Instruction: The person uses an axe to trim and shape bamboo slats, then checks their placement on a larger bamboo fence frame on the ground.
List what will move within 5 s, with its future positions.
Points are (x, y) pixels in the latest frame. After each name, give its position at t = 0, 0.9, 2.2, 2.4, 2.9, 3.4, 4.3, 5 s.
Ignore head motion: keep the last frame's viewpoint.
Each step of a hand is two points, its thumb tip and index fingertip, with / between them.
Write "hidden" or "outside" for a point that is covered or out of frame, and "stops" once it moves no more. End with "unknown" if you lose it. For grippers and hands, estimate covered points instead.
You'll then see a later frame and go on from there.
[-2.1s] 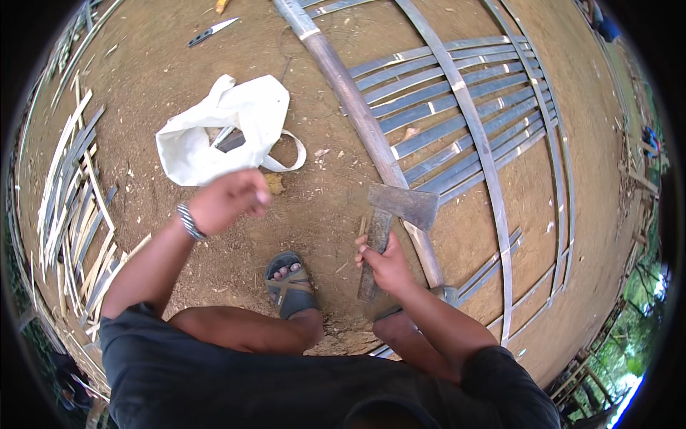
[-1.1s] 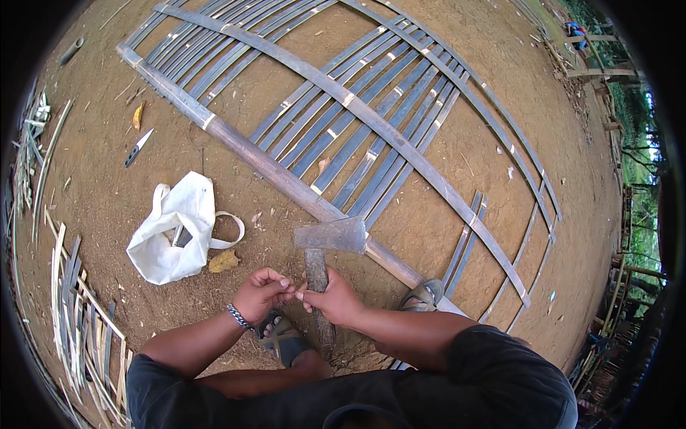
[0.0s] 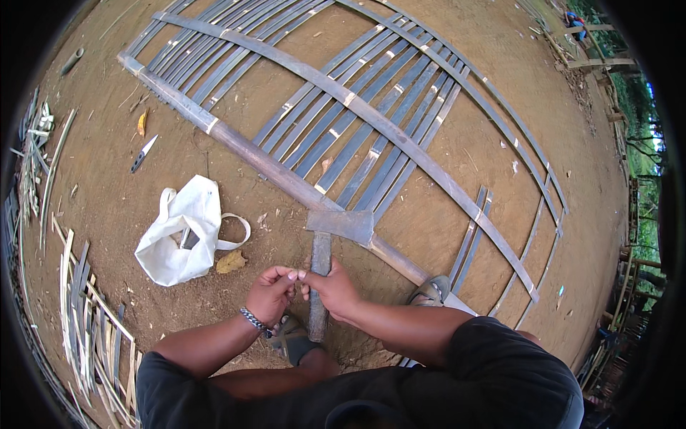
axe with wooden handle: (326, 242) (338, 207) (340, 205) stops
left hand: (292, 275)/(294, 276) (281, 266)/(281, 272) (305, 195)/(303, 194) (306, 196)/(304, 194) (308, 198)/(307, 197) stops
right hand: (299, 272)/(308, 266) (324, 210)/(327, 211) (330, 218)/(334, 217) (333, 220)/(337, 218) (336, 223)/(340, 221) stops

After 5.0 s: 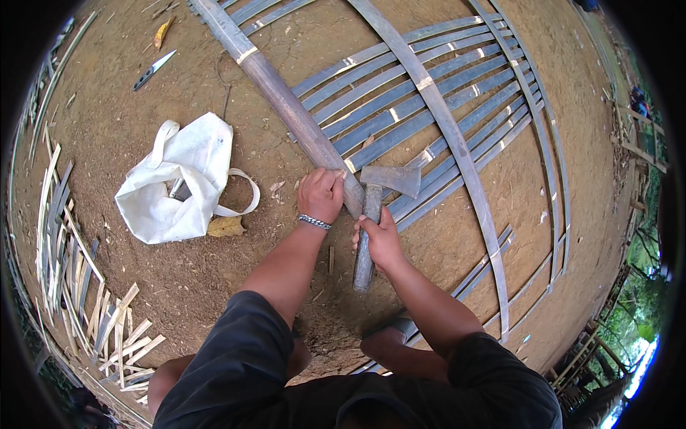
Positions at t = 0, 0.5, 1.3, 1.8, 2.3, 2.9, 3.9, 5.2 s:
axe with wooden handle: (375, 197) (380, 197) (384, 194) (399, 209) (380, 209) (375, 208) (389, 216) (358, 197)
left hand: (341, 176)/(339, 177) (341, 176)/(338, 178) (342, 176)/(338, 174) (367, 164)/(374, 122) (366, 166)/(380, 137) (366, 164)/(383, 142) stops
right hand: (361, 218)/(365, 213) (364, 223)/(377, 200) (368, 218)/(382, 195) (379, 234)/(394, 214) (366, 235)/(383, 212) (362, 236)/(379, 215) (358, 230)/(369, 212) (351, 230)/(362, 206)

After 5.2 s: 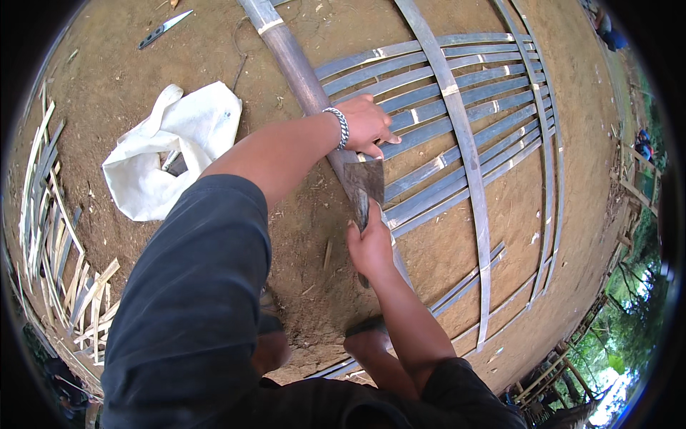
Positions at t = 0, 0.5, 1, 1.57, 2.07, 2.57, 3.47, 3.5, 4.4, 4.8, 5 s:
axe with wooden handle: (363, 193) (397, 214) (416, 187) (406, 177) (409, 188) (405, 192) (406, 206) (405, 207) (400, 204) (400, 207) (397, 208)
gray bamboo slat: (442, 161) (442, 161) (442, 161) (443, 150) (441, 146) stops
left hand: (377, 157)/(396, 141) (383, 147)/(396, 139) (347, 201)/(347, 202) (347, 193)/(346, 186) (347, 192)/(343, 181) (347, 193)/(342, 183) (339, 196)/(341, 177) (341, 196)/(344, 177) (345, 210)/(353, 202) (357, 211)/(357, 209) (350, 197)/(348, 195)
right hand: (352, 227)/(366, 204) (383, 242)/(400, 218) (394, 200)/(402, 190) (382, 194)/(389, 187) (388, 210)/(395, 198) (386, 218)/(393, 203) (389, 233)/(394, 216) (389, 233)/(394, 217) (367, 221)/(379, 214) stops

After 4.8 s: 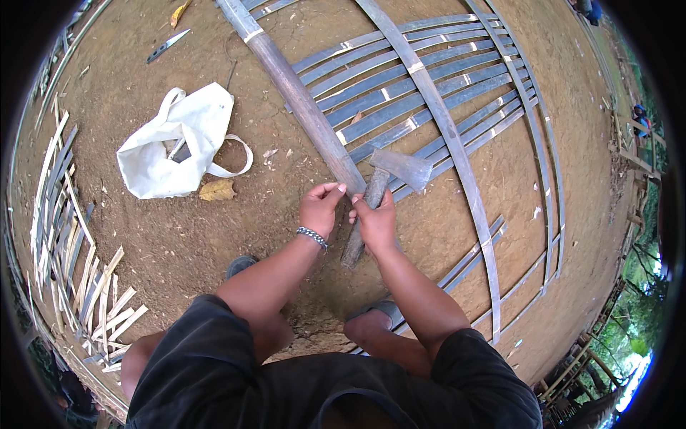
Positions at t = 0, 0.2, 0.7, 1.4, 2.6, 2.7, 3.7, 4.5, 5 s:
left hand: (342, 186)/(342, 186) (335, 174)/(333, 174) (341, 163)/(339, 161) (340, 167)/(339, 167) (341, 169)/(339, 169) (341, 169)/(339, 169) (342, 166)/(340, 169) (340, 169)/(333, 164) (338, 172)/(324, 175)
right hand: (355, 198)/(365, 192) (354, 195)/(363, 190) (353, 194)/(363, 187) (353, 197)/(364, 191) (355, 201)/(365, 196) (354, 201)/(364, 195) (367, 209)/(378, 185) (367, 206)/(377, 184) (374, 202)/(389, 181)

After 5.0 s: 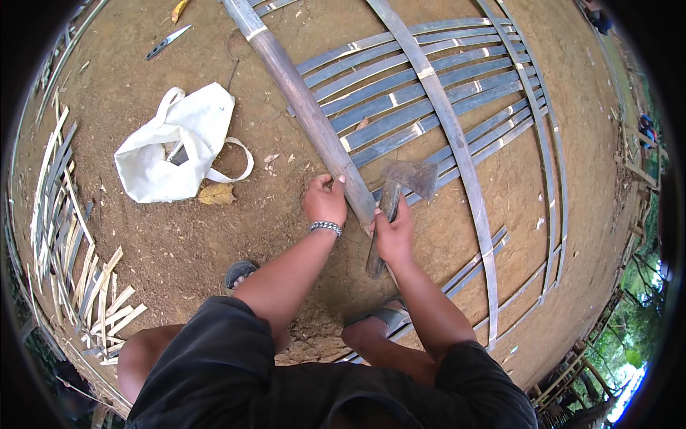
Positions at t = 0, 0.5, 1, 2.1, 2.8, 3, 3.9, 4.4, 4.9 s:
axe with wooden handle: (396, 191) (371, 191) (377, 188) (372, 193) (359, 187) (371, 190) (357, 180) (383, 186) (378, 188)
right hand: (376, 211)/(393, 189) (361, 218)/(378, 192) (361, 213)/(378, 195) (361, 218)/(375, 196) (360, 212)/(372, 184) (363, 213)/(375, 185) (357, 207)/(369, 181) (364, 209)/(376, 191) (361, 208)/(377, 186)

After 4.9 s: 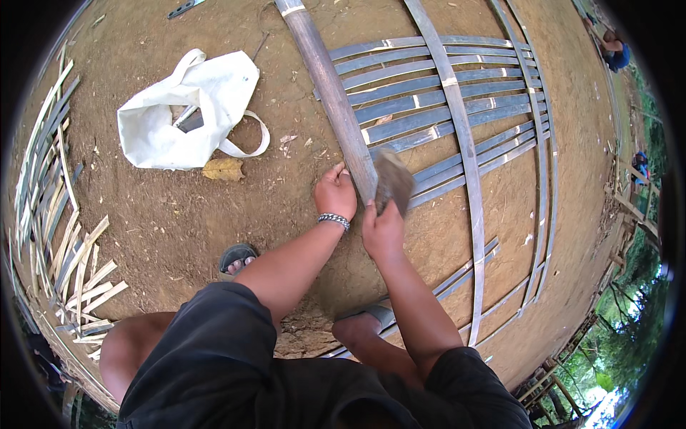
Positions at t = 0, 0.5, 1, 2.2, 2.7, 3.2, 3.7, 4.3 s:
axe with wooden handle: (390, 184) (384, 173) (419, 194) (413, 189) (411, 177) (411, 177) (416, 182) (414, 189)
left hand: (343, 172)/(342, 167) (348, 172)/(345, 164) (347, 190)/(355, 182) (355, 196)/(358, 188) (356, 189)/(349, 173) (354, 192)/(347, 173) (340, 184)/(343, 174) (355, 174)/(353, 171)
right hand: (371, 202)/(389, 183) (373, 199)/(388, 184) (397, 209)/(413, 195) (389, 195)/(396, 188) (387, 183)/(394, 176) (388, 182)/(395, 176) (394, 190)/(401, 183) (392, 200)/(399, 191)

